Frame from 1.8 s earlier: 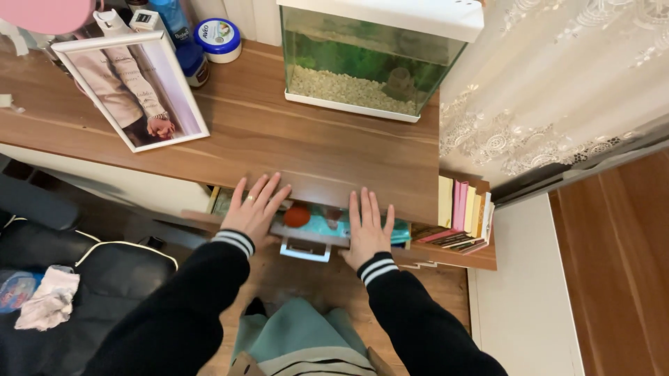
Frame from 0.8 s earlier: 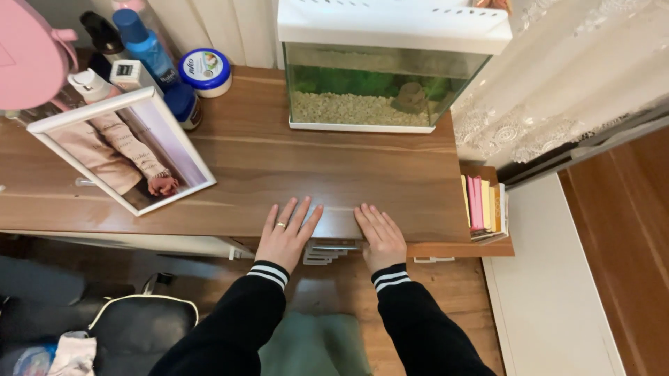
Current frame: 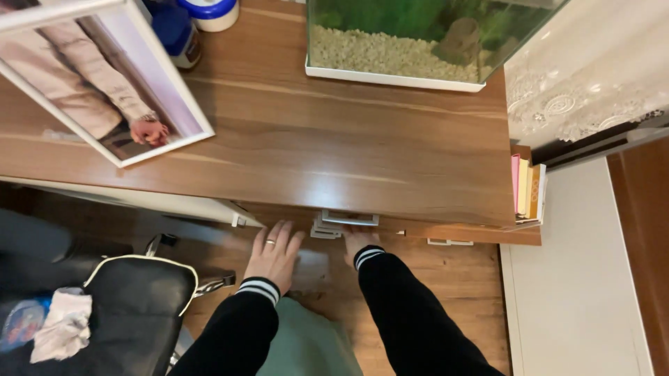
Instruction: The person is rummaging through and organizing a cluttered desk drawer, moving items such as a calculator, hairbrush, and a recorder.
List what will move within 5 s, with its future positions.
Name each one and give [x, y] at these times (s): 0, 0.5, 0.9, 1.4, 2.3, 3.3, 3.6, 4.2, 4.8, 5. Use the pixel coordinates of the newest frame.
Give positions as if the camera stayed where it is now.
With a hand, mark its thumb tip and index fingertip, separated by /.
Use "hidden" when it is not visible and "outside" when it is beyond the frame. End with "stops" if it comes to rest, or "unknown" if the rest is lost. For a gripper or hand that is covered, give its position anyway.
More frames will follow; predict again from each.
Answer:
wooden drawer full of toiletries: [334, 227] [339, 225] [334, 258] [334, 274] stops
round wooden hairbrush: hidden hidden [360, 259] [360, 259] [361, 267] [356, 257] [378, 178] [384, 100] [385, 94] [385, 93]
left hand: [294, 261]/[300, 234] [297, 291]/[302, 248] [272, 345]/[285, 298] [271, 374]/[283, 319] [285, 326]/[282, 305] [300, 268]/[301, 253] [296, 229]/[302, 225] [318, 153]/[314, 138] stops
right hand: [343, 254]/[343, 230] [340, 286]/[341, 258] [341, 336]/[342, 306] [343, 349]/[345, 318] [366, 292]/[367, 280] [374, 258]/[373, 248] [381, 183]/[386, 169] [387, 109]/[393, 100] [386, 110]/[398, 89] [386, 110]/[401, 87]

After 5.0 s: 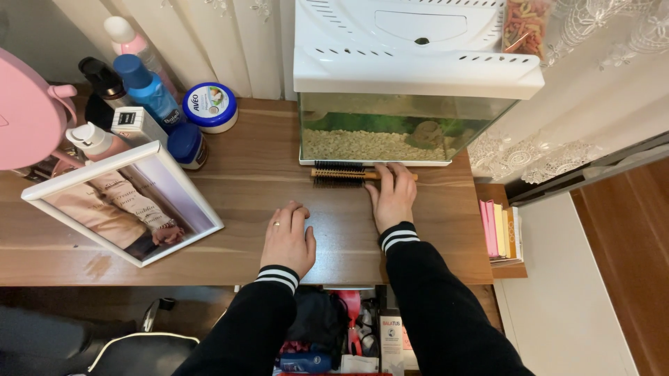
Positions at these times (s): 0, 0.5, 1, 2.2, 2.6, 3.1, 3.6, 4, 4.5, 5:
black drawstring pouch: [316, 319] [316, 319] [316, 319] [316, 319] [316, 319] [309, 314] [303, 310] [305, 314] [335, 337] [320, 272]
left hand: [311, 229]/[307, 215] [312, 229]/[308, 215] [311, 229]/[307, 215] [295, 337]/[297, 302] [287, 367]/[287, 339] [295, 353]/[289, 329] [280, 335]/[279, 312] [289, 325]/[283, 310] [322, 342]/[308, 329] [297, 278]/[289, 277]
right hand: [367, 184]/[378, 166] [368, 185]/[379, 167] [369, 186]/[386, 164] [362, 318]/[371, 272] [366, 356]/[362, 321] [347, 317]/[347, 298] [324, 320]/[338, 302] [329, 309]/[328, 307] [364, 312]/[356, 316] [356, 278]/[360, 258]

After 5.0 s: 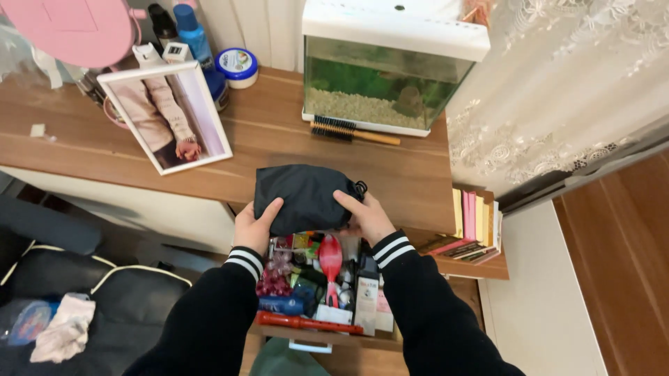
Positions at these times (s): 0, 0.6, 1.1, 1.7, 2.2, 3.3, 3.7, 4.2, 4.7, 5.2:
black drawstring pouch: [304, 197] [307, 152] stops
black boxy device: [368, 258] [368, 258] [368, 258] [368, 258] [368, 258] [377, 258] [368, 271] [385, 245] [419, 189] [427, 169]
left hand: [285, 199]/[278, 203] [277, 165]/[274, 154] [273, 169]/[269, 155] [268, 224]/[265, 193] [297, 311]/[307, 297] [332, 299]/[342, 288] [369, 293]/[349, 267] [379, 259]/[360, 234] [388, 212]/[383, 199] [389, 196]/[387, 188]
right hand: [332, 193]/[340, 190] [332, 158]/[350, 155] [339, 167]/[362, 161] [355, 227]/[365, 214] [377, 320]/[383, 308] [362, 261]/[389, 267] [355, 280]/[373, 276] [394, 255]/[398, 252] [429, 192]/[435, 193] [432, 174]/[444, 172]

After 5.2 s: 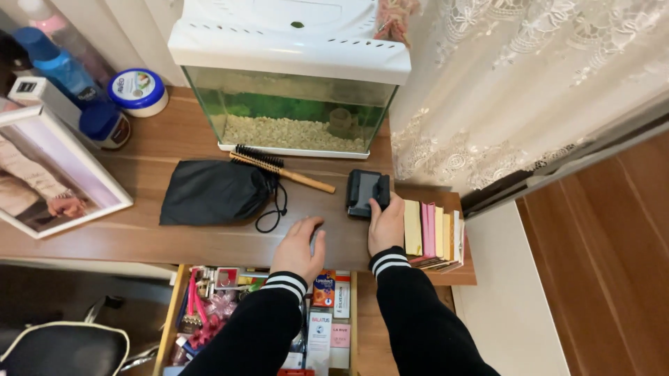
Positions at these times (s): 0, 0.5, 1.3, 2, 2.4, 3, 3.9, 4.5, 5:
red recorder flute: [292, 373] [292, 373] [292, 373] [247, 371] [268, 372] [280, 343] [263, 238] [254, 226] [255, 224]
dark blue deodorant bottle: [215, 358] [215, 358] [215, 358] [215, 358] [221, 354] [234, 345] [164, 178] [193, 135] [196, 132]
left hand: [322, 232]/[322, 220] [321, 221]/[321, 217] [245, 279]/[259, 277] [215, 359]/[229, 336] [212, 362]/[228, 343] [236, 357]/[234, 330] [193, 183]/[168, 166] [211, 143]/[189, 130] [202, 166]/[170, 141]
right hand: [373, 199]/[387, 194] [365, 196]/[390, 182] [310, 307]/[318, 280] [251, 368]/[265, 365] [280, 360]/[279, 369] [283, 346]/[292, 338] [261, 244]/[271, 227] [251, 236]/[264, 217] [249, 236]/[264, 211]

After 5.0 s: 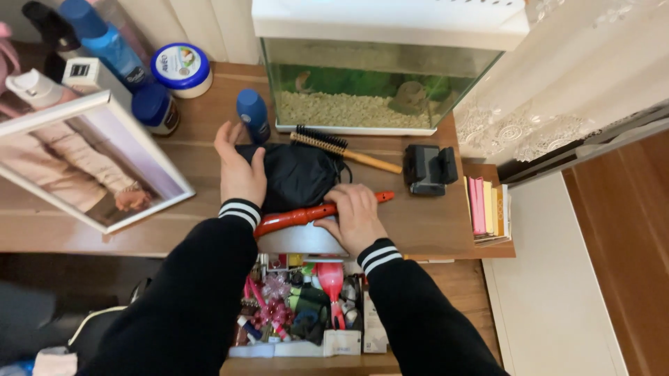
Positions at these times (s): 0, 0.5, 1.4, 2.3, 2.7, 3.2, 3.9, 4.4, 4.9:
folded white and lilac hand fan: [287, 351] [287, 351] [292, 348] [272, 256] [284, 160] [273, 168] stops
small white packet: [342, 342] [342, 342] [335, 345] [351, 253] [361, 172] [357, 181] stops
black-framed glasses: [350, 305] [350, 305] [350, 305] [350, 305] [350, 305] [350, 305] [350, 288] [356, 286] [294, 333]
left hand: [259, 150]/[227, 125] [246, 278]/[234, 258] [286, 351]/[282, 334] [280, 247]/[277, 224] [281, 168]/[281, 149] [280, 196]/[278, 173] [274, 288]/[277, 282] [298, 315]/[296, 301] [300, 312]/[306, 317]
right hand: [314, 223]/[327, 196] [342, 281]/[336, 272] [346, 340]/[340, 339] [355, 248]/[357, 235] [371, 168]/[372, 158] [385, 202]/[377, 192] [346, 304]/[362, 296] [355, 298]/[361, 300] [331, 304]/[333, 299]

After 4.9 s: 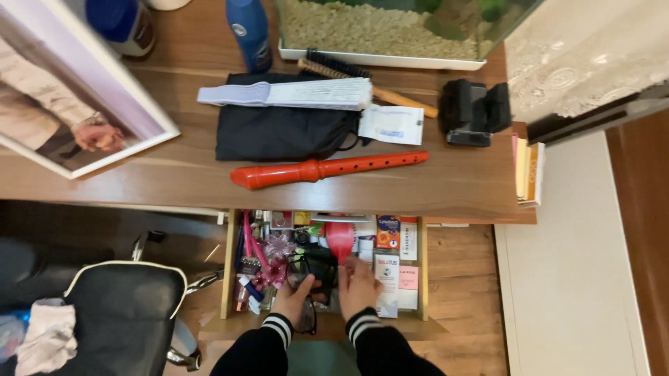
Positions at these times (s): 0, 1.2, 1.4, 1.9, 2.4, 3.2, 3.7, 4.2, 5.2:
red recorder flute: [328, 168] [328, 168] [328, 168] [328, 168] [328, 168] [328, 168] [330, 175] [298, 158] [272, 159]
black-framed glasses: [303, 297] [274, 112] [270, 101] [228, 99] [180, 96] stops
pink paddle hairbrush: [341, 243] [340, 171] [316, 144] [316, 169] [320, 156] [326, 117] [332, 149] [355, 151] [388, 153]
left hand: [310, 275]/[316, 280] [268, 142]/[262, 98] [259, 124]/[264, 78] [258, 135]/[253, 75] [270, 153]/[262, 118] [297, 136]/[275, 93] [283, 183]/[274, 160] [217, 171]/[204, 147] [147, 198]/[94, 169]
right hand: [343, 267]/[345, 263] [376, 189]/[379, 162] [357, 154]/[357, 129] [349, 159]/[352, 126] [354, 147]/[362, 123] [370, 141]/[372, 117] [375, 153]/[373, 134] [397, 159]/[394, 142] [387, 173]/[383, 127]

